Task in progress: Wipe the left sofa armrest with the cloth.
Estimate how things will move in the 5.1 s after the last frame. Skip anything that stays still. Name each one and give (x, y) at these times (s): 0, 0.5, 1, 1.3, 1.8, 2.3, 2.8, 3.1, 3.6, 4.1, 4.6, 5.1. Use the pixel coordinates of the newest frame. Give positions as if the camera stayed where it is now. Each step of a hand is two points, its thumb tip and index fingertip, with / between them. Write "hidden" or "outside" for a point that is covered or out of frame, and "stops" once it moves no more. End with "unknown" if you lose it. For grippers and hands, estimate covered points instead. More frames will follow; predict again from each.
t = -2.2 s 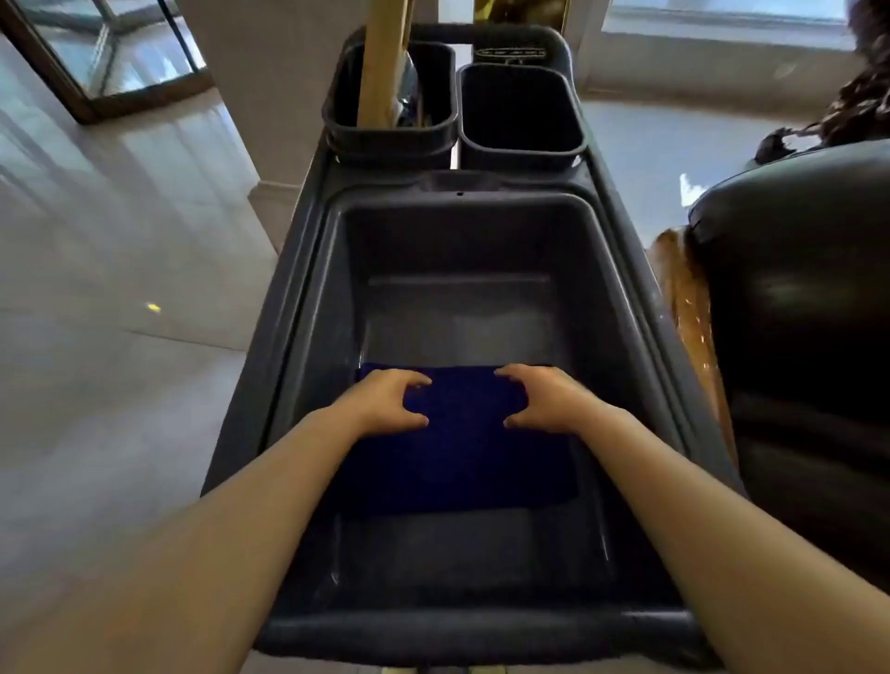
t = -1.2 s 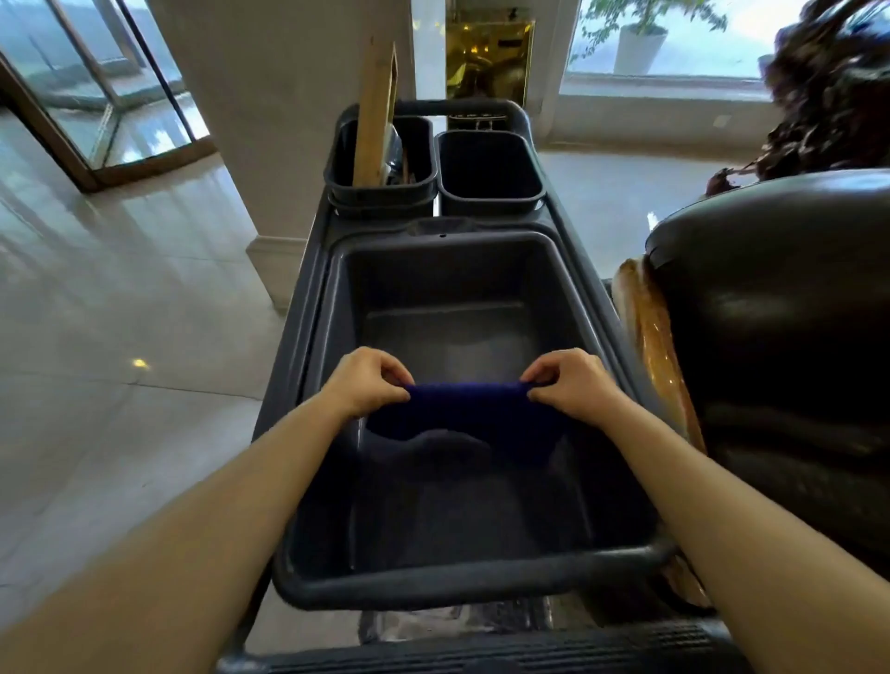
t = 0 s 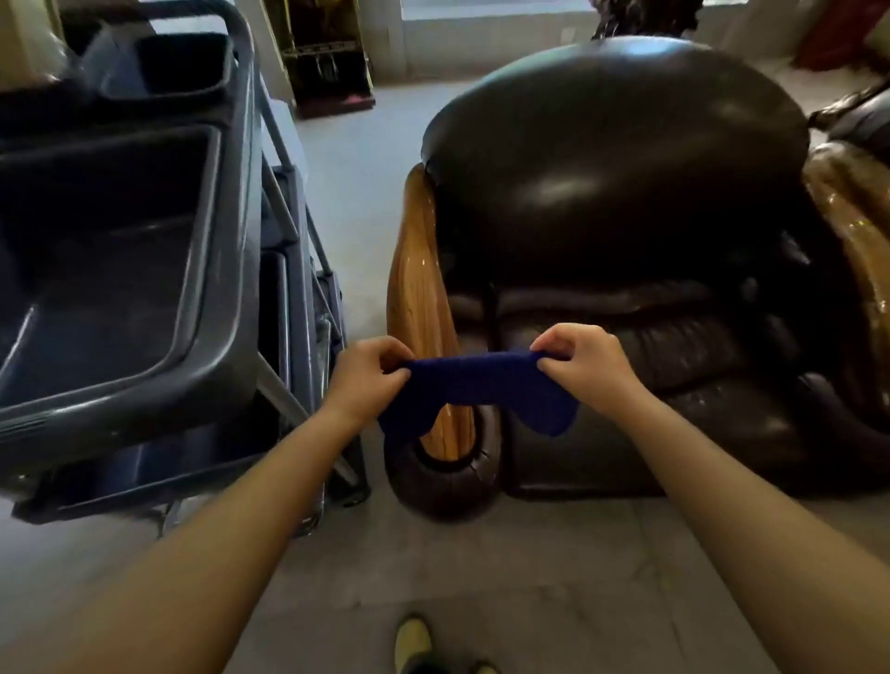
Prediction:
blue cloth: (477, 384) (451, 414) (444, 399) (438, 391) (424, 323) (417, 263) (420, 256) (423, 243) (424, 244) (426, 246) (425, 267) (509, 189)
left hand: (405, 371)/(417, 362) (408, 405)/(415, 400) (437, 405)/(427, 377) (433, 395)/(420, 368) (418, 323)/(410, 296) (410, 261)/(403, 236) (413, 257)/(404, 232) (424, 250)/(428, 220) (423, 246)/(439, 225) (422, 245)/(442, 241) (412, 256)/(422, 253) (472, 176)/(483, 168)
right hand: (540, 363)/(528, 353) (488, 398)/(481, 388) (457, 403)/(465, 374) (443, 388)/(456, 361) (432, 320)/(442, 295) (419, 260)/(434, 236) (426, 261)/(443, 239) (428, 252)/(444, 234) (429, 258)/(445, 245) (425, 277)/(429, 265) (441, 277)/(440, 270) (542, 187)/(539, 179)

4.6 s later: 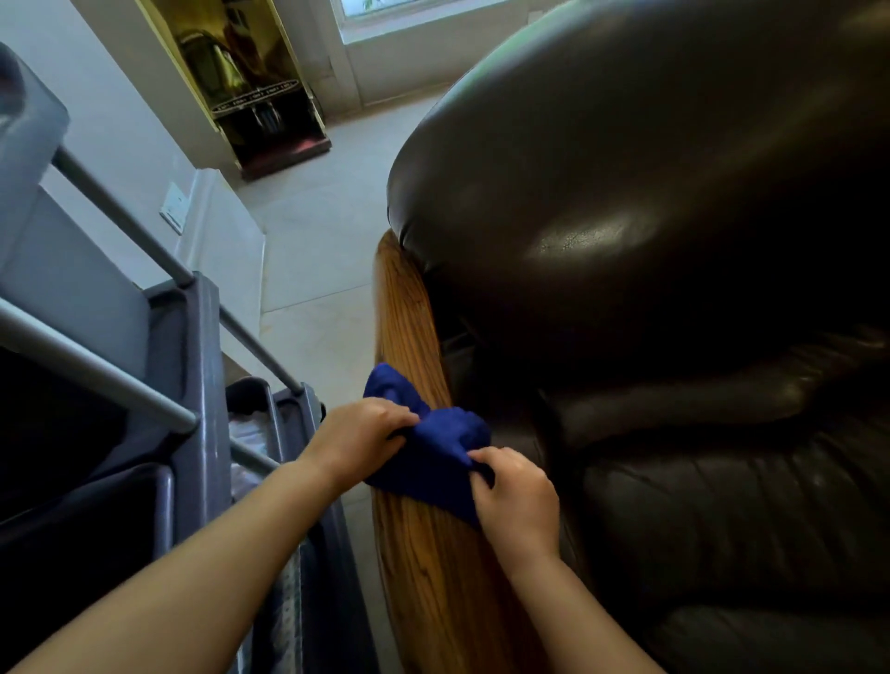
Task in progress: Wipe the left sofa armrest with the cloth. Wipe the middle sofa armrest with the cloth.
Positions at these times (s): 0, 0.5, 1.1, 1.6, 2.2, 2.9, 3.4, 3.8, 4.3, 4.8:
blue cloth: (435, 452) (743, 406) hidden hidden outside outside outside outside outside outside
left hand: (404, 431)/(423, 416) (572, 369)/(613, 334) unknown
right hand: (472, 470)/(466, 450) (882, 360)/(852, 329) unknown

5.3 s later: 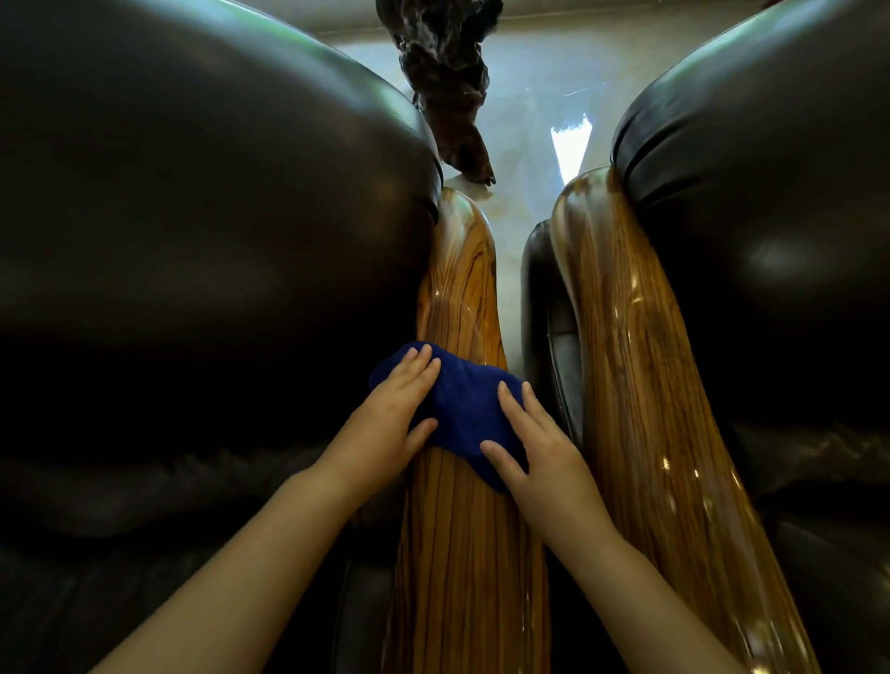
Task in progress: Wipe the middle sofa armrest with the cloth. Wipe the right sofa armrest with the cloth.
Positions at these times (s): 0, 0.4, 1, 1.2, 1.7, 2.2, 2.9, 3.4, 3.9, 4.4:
blue cloth: (464, 410) (463, 380) (467, 373) (469, 369) (479, 367) (489, 373) (528, 534) outside outside outside
left hand: (434, 415)/(438, 346) (443, 388)/(470, 322) (438, 386)/(466, 308) (444, 384)/(485, 310) (463, 367)/(508, 318) (471, 374)/(525, 349) (497, 527)/(545, 507) outside outside outside
right hand: (480, 436)/(503, 370) (473, 421)/(502, 364) (472, 422)/(506, 362) (473, 420)/(507, 365) (479, 421)/(515, 375) (483, 427)/(522, 390) (563, 590)/(574, 542) outside outside outside

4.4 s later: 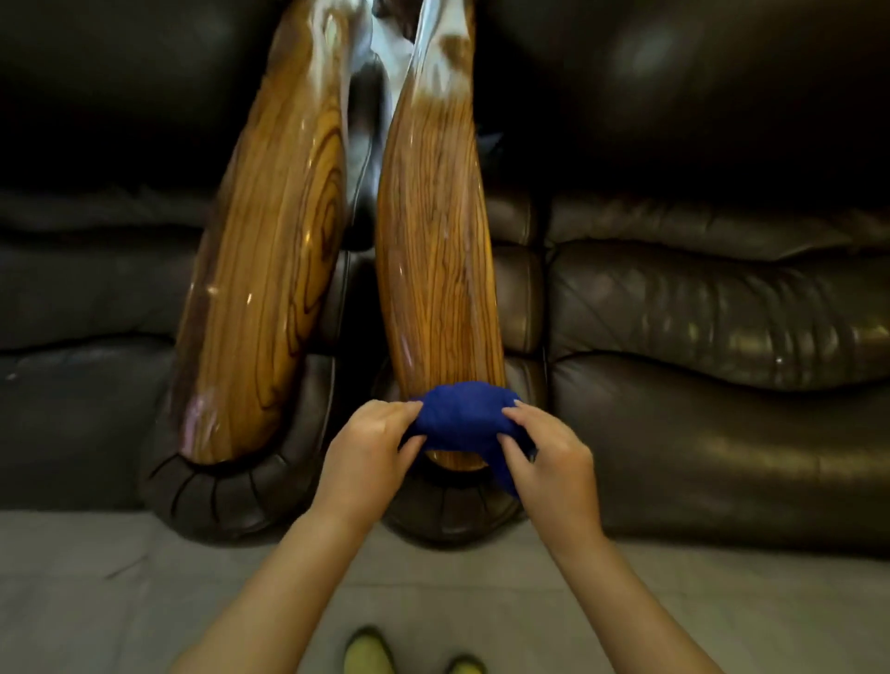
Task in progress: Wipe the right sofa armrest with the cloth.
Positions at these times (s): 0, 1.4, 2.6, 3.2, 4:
blue cloth: (466, 420) (446, 355) (434, 107) (438, 87) (478, 85)
left hand: (419, 438)/(423, 401) (429, 335)/(400, 290) (412, 93)/(386, 45) (418, 89)/(422, 52) (471, 71)/(487, 62)
right hand: (502, 441)/(504, 408) (466, 326)/(502, 281) (457, 97)/(483, 61) (457, 99)/(462, 73) (503, 97)/(511, 79)

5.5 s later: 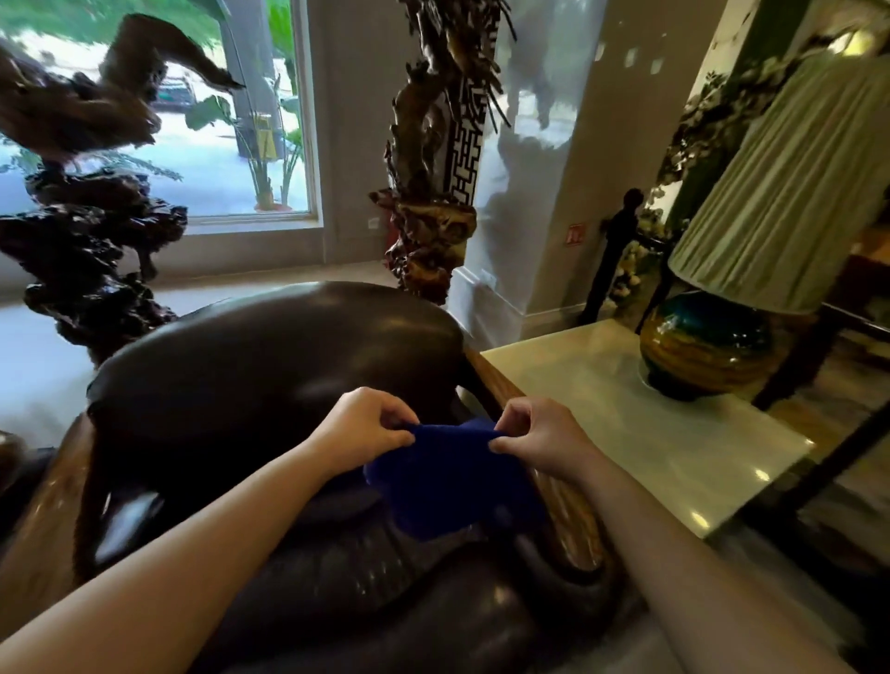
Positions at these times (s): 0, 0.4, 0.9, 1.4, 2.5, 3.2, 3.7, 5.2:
blue cloth: (453, 475) (525, 405) (579, 380) (649, 496) (594, 513) (567, 496) (535, 428) (492, 372)
left hand: (409, 440)/(418, 426) (496, 379)/(503, 371) (551, 369)/(556, 363) (619, 492)/(620, 483) (567, 496)/(568, 490) (563, 499)/(547, 478) (530, 428)/(514, 413) (486, 365)/(480, 351)
right hand: (486, 447)/(494, 439) (557, 384)/(563, 381) (597, 369)/(602, 362) (659, 480)/(663, 474) (599, 487)/(598, 483) (569, 494)/(569, 473) (537, 425)/(536, 407) (497, 368)/(492, 359)

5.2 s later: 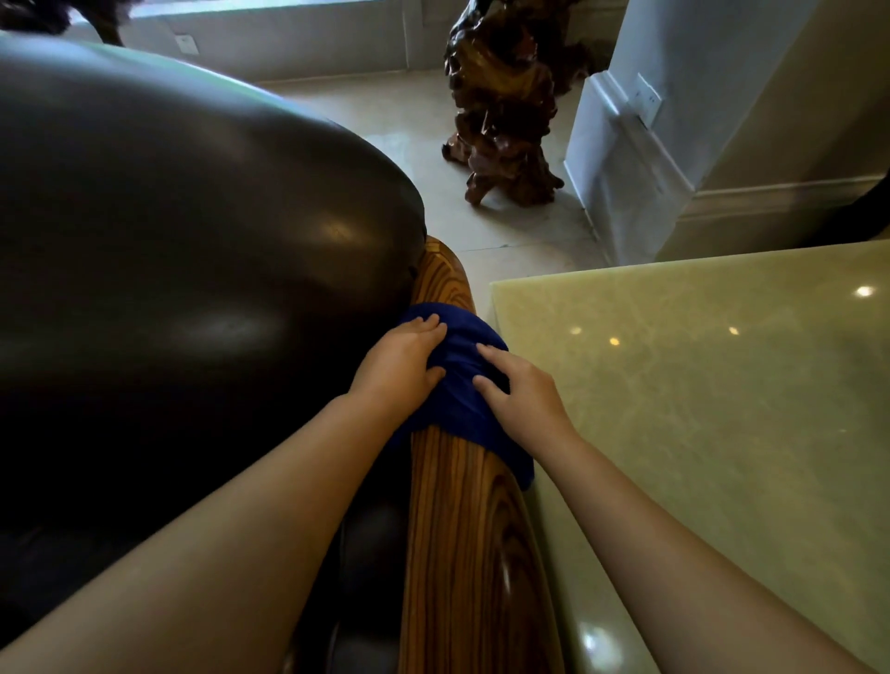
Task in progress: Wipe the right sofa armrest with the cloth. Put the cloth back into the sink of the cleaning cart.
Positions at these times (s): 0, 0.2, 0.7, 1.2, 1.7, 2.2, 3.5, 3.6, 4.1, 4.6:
blue cloth: (456, 382) (463, 387) (488, 472) (424, 657) hidden hidden hidden hidden hidden hidden
left hand: (441, 360)/(443, 307) (439, 360)/(451, 315) (471, 431)/(494, 406) (338, 639)/(363, 607) unknown
right hand: (475, 374)/(477, 338) (486, 390)/(482, 353) (524, 479)/(512, 451) (499, 614)/(475, 606) unknown

